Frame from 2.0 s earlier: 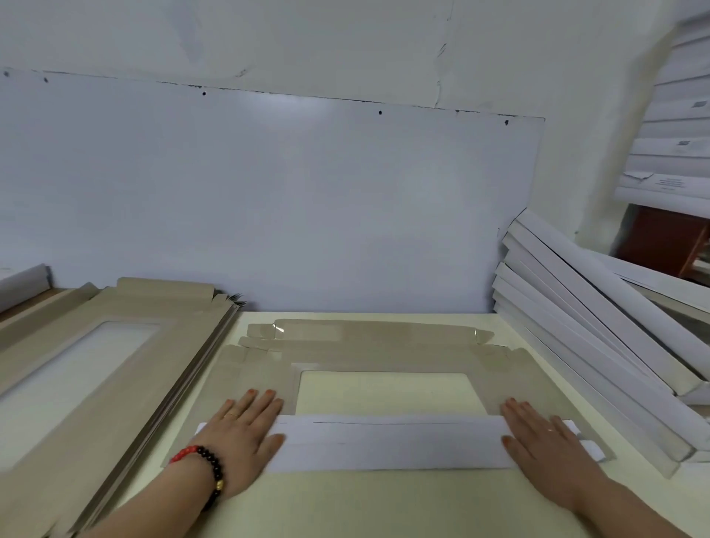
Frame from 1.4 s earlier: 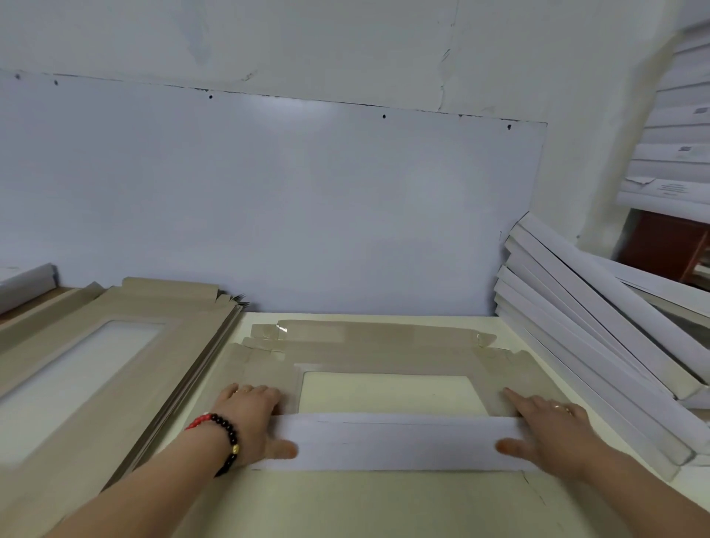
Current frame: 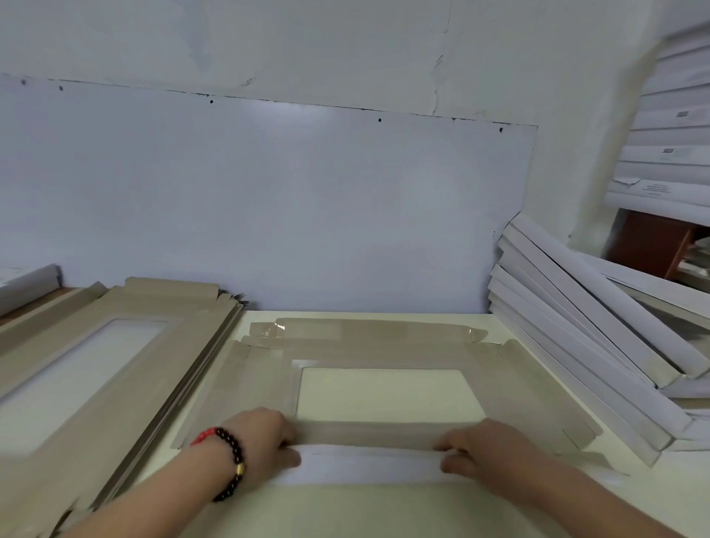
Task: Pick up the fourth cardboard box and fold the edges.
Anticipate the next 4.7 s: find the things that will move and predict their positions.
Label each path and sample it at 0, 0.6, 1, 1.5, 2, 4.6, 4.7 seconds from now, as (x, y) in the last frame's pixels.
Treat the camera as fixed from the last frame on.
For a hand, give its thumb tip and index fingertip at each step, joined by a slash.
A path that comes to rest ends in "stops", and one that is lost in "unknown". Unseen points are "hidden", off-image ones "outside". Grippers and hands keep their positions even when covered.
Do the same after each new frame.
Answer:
brown and white cardboard box blank with window: (386, 396) (387, 395) (388, 395) (388, 394) (389, 395) hidden (376, 385)
left hand: (297, 452)/(286, 456) (355, 442)/(346, 402) (281, 433)/(277, 393) (330, 502)/(313, 497) (342, 444)/(349, 434) unknown
right hand: (435, 453)/(427, 436) (383, 450)/(385, 420) (505, 437)/(501, 401) (488, 499)/(479, 472) (399, 454)/(407, 459) unknown

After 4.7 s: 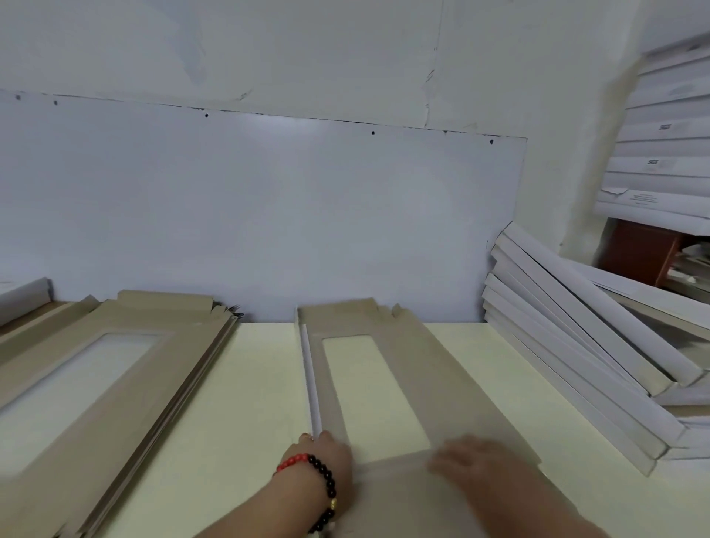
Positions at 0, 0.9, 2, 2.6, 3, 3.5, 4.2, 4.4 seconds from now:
brown and white cardboard box blank with window: (372, 397) (377, 415) (386, 403) (398, 415) stops
left hand: (330, 486)/(333, 458) (314, 448)/(312, 438) (280, 479)/(300, 469) (314, 442)/(310, 416) (372, 450)/(368, 407) (310, 442)/(302, 404) (238, 444)/(238, 428) (235, 432)/(239, 426)
right hand: outside/(435, 509) outside/(441, 514) (473, 457)/(448, 449) (435, 448)/(443, 421) (373, 448)/(374, 405) (486, 444)/(486, 409) (506, 443)/(498, 413) (506, 443)/(499, 413)

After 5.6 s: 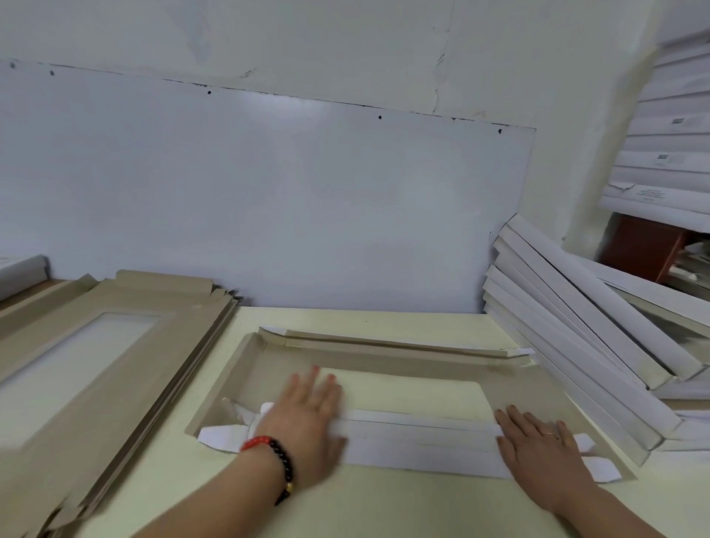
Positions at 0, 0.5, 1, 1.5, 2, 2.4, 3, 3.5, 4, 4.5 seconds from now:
brown and white cardboard box blank with window: (399, 400) (399, 399) (396, 403) (388, 391) (388, 393) stops
left hand: (342, 427)/(338, 374) (316, 436)/(301, 393) (316, 455)/(299, 415) (295, 417)/(306, 414) (332, 444)/(327, 446) (351, 445)/(356, 391) (291, 435)/(286, 394) (312, 507)/(293, 490) (328, 432)/(332, 419) (348, 449)/(332, 403)
right hand: (505, 432)/(500, 402) (508, 441)/(513, 406) (466, 452)/(466, 398) (443, 433)/(419, 401) (400, 517)/(409, 488) (365, 445)/(363, 405) (466, 441)/(467, 397) (472, 478)/(473, 476) (423, 431)/(415, 414) (427, 434)/(424, 396)

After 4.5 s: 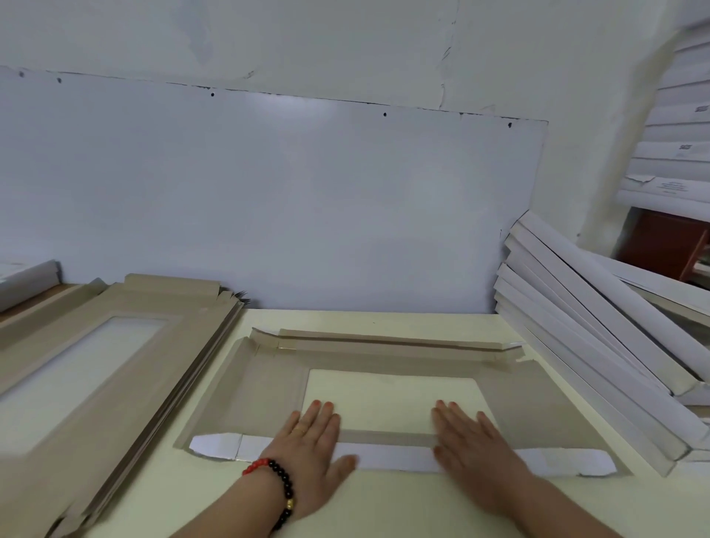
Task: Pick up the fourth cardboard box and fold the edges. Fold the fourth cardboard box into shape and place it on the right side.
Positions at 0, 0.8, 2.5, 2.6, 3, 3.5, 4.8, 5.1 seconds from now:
brown and white cardboard box blank with window: (396, 403) (395, 405) (403, 398) (394, 394) (389, 389) (387, 389) (381, 382) (381, 381)
left hand: (353, 456)/(337, 409) (281, 439)/(269, 394) (324, 481)/(364, 449) (307, 465)/(344, 438) (315, 454)/(333, 444) (313, 510)/(305, 500) (380, 511)/(326, 443) (387, 487)/(326, 444)
right hand: (436, 441)/(433, 401) (535, 463)/(529, 437) unknown

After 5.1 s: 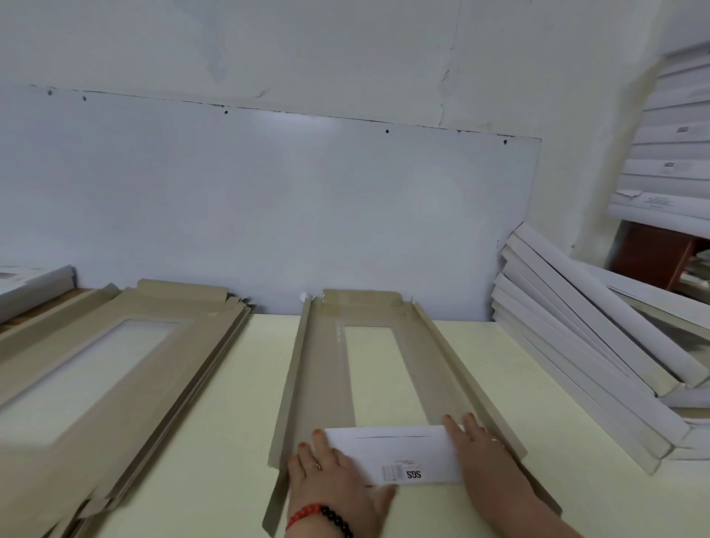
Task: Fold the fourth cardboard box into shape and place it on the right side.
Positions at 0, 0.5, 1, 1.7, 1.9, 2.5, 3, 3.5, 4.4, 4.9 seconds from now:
brown and white cardboard box blank with window: (382, 382) (383, 381) (385, 380) (385, 381) (383, 379) (385, 380) (383, 379) (384, 381) (377, 376) (361, 382)
left hand: (387, 480)/(330, 440) (355, 437)/(339, 391) outside (378, 459)/(370, 416) (349, 461)/(355, 415) outside/(337, 532) (384, 462)/(385, 421) (389, 481)/(351, 426) (329, 449)/(346, 436) (377, 457)/(378, 447)
right hand: (470, 447)/(445, 402) (448, 428)/(459, 396) outside (382, 528)/(378, 465) (429, 474)/(422, 448) (450, 513)/(447, 500) (377, 467)/(375, 430) (428, 450)/(431, 411) (528, 519)/(505, 486) (380, 467)/(389, 455)

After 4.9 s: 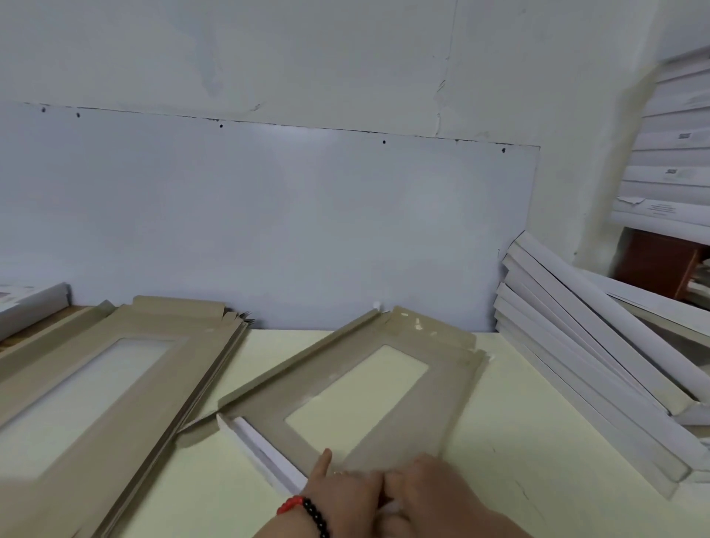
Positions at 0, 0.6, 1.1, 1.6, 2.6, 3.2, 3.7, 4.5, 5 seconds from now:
brown and white cardboard box blank with window: (362, 405) (405, 419) (418, 419) (407, 411) (388, 402) stops
left hand: (379, 487)/(381, 474) (326, 499)/(330, 489) (398, 491)/(426, 479) (350, 463)/(353, 463) (358, 508)/(357, 508) (371, 450)/(363, 421) (357, 470)/(359, 421) (357, 482)/(354, 432) (343, 471)/(362, 462)
right hand: (383, 498)/(392, 484) (525, 478)/(531, 481) (431, 491)/(425, 468) (469, 508)/(461, 496) (464, 505)/(438, 494) (411, 454)/(419, 401) (438, 454)/(435, 415) (477, 463)/(452, 419) (479, 486)/(456, 466)

